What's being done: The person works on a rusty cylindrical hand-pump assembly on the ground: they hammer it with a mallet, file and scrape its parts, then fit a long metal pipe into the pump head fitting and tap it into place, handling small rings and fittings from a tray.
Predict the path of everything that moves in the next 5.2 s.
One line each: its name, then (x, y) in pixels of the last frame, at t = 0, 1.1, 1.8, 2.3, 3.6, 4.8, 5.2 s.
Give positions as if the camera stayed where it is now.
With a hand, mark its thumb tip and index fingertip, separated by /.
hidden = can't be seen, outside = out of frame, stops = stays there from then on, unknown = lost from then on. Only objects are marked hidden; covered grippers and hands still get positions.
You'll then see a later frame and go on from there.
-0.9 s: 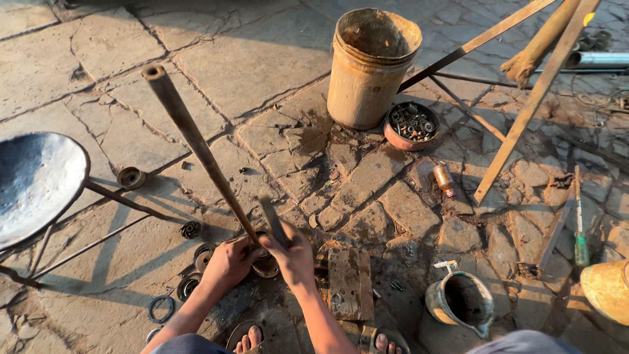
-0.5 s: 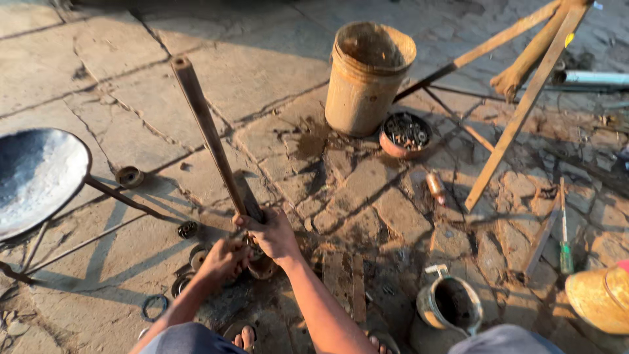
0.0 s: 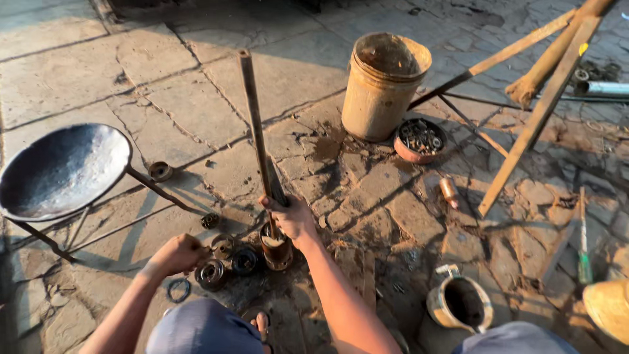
long rusty pump rod with cylindrical end fitting: (260, 157) (251, 146) (251, 146) (251, 130) (251, 147) (252, 152) (248, 142)
flat metal file: (276, 185) (301, 243) (306, 262) (294, 258) (295, 230) (300, 251) (301, 257)
left hand: (219, 242)/(208, 253) (137, 20)/(165, 13) (232, 250)/(197, 223) (279, 149)/(267, 180) (275, 154)/(265, 176) (286, 178)/(262, 192) (284, 186)/(255, 194)
right hand: (259, 197)/(268, 208) (291, 245)/(298, 259) (312, 264)/(316, 270) (293, 254)/(297, 272) (261, 216)/(279, 204) (292, 234)/(298, 252) (293, 238)/(293, 245)

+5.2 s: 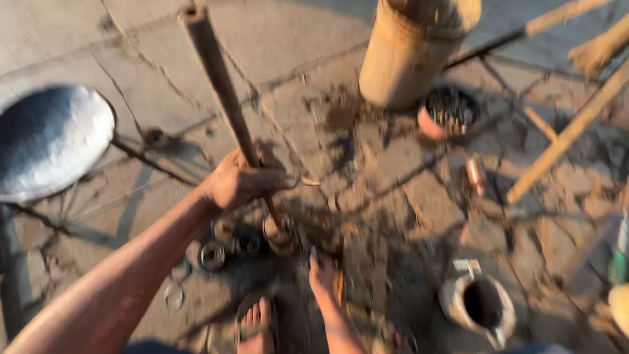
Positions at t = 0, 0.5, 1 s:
long rusty pump rod with cylindrical end fitting: (241, 136) (231, 122) (193, 127)
flat metal file: (308, 248) (301, 243) (306, 233)
left hand: (290, 182)/(255, 189) (268, 141)/(266, 164) (242, 144)/(244, 161)
right hand: (300, 228)/(298, 233) (300, 225)/(285, 239) (309, 218)/(293, 225)

